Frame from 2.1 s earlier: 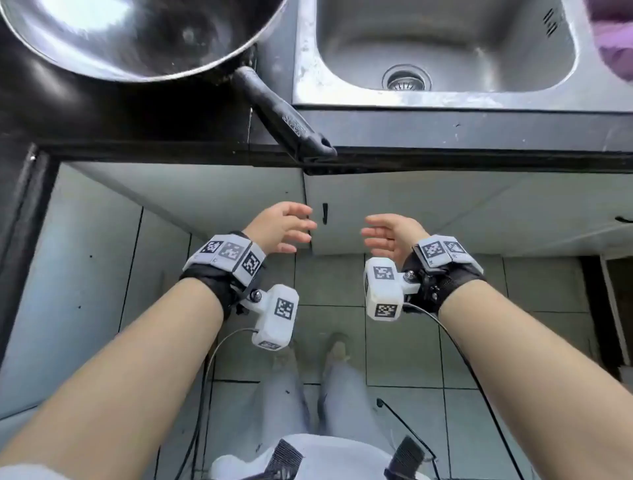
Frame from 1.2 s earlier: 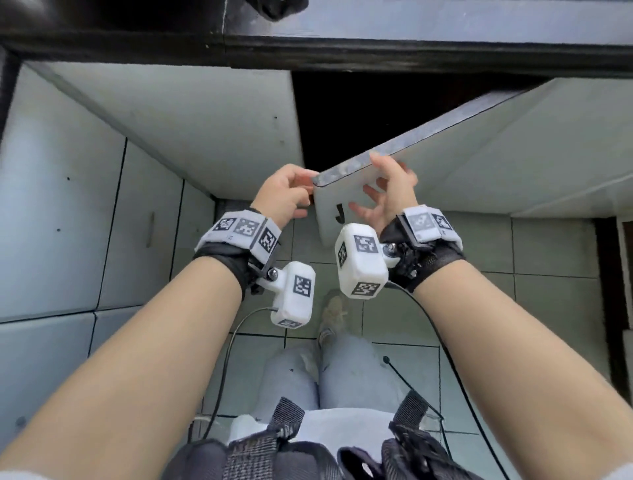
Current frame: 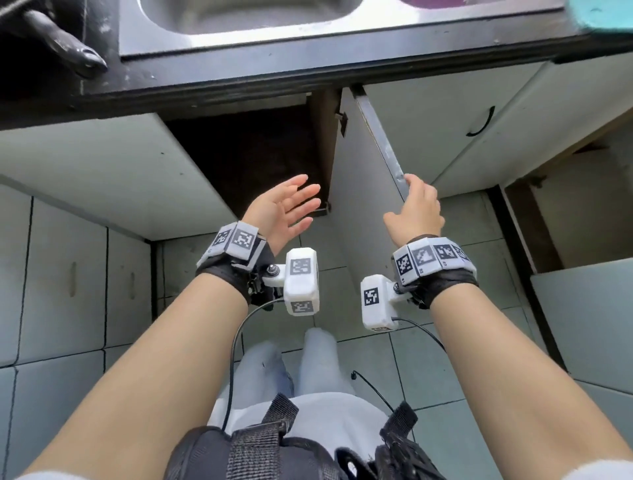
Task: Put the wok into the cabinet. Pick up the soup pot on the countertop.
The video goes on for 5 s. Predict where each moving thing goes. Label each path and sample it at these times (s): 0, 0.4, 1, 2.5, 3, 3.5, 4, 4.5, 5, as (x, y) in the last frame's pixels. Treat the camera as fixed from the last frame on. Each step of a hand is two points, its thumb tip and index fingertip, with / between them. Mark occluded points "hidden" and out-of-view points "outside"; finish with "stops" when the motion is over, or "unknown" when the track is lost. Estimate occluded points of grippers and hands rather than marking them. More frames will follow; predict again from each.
black wok with long handle: (35, 20) (35, 20) outside (264, 195) (256, 159) (224, 162) (234, 166) (227, 163) (227, 163)
left hand: (294, 186)/(308, 174) (39, 87)/(86, 93) (64, 41)/(70, 41) (290, 214)/(291, 227) (272, 184)/(273, 189) (266, 181)/(267, 181) (278, 178)/(279, 176) (275, 191)/(279, 188) (256, 213)/(260, 210)
right hand: (393, 216)/(404, 179) (138, 86)/(147, 82) (71, 98)/(68, 84) (280, 231)/(278, 231) (266, 194)/(267, 193) (270, 192)/(267, 188) (286, 182)/(283, 172) (283, 185)/(282, 174) (265, 211)/(264, 209)

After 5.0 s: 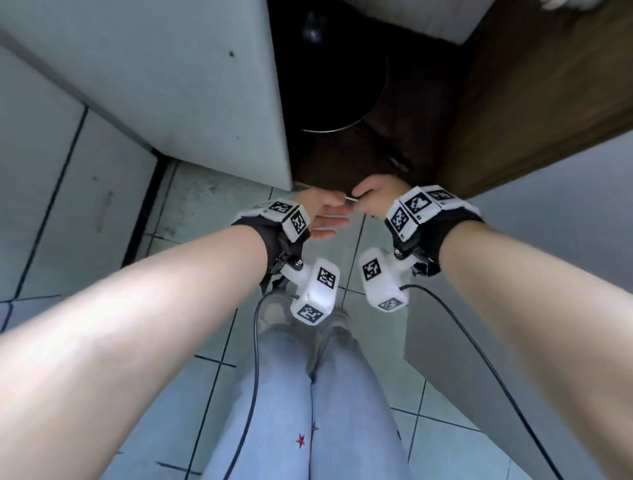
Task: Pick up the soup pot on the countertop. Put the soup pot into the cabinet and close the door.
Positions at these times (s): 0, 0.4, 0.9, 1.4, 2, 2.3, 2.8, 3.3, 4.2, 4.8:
steel two-handled soup pot: hidden hidden hidden hidden hidden outside outside outside (423, 180) (360, 102)
left hand: (341, 201)/(349, 197) outside unknown
right hand: (355, 202)/(352, 194) (269, 72)/(248, 83) unknown

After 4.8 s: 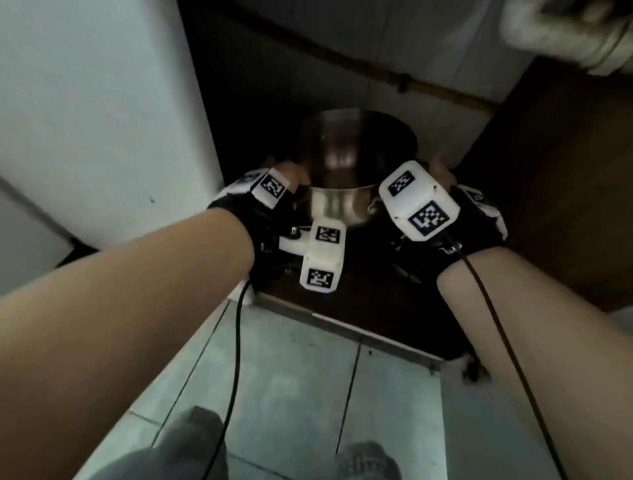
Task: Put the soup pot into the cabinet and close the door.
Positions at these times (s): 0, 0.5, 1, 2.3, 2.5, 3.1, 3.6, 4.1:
white cabinet door: (494, 426) (494, 426) (494, 426) (494, 426) (494, 426) (494, 426) (494, 426) (538, 403)
black wok with long handle: (311, 183) (311, 183) (311, 183) (330, 188) (329, 183) (338, 173) stops
steel two-handled soup pot: (353, 175) (319, 167) (313, 176) (334, 179) stops

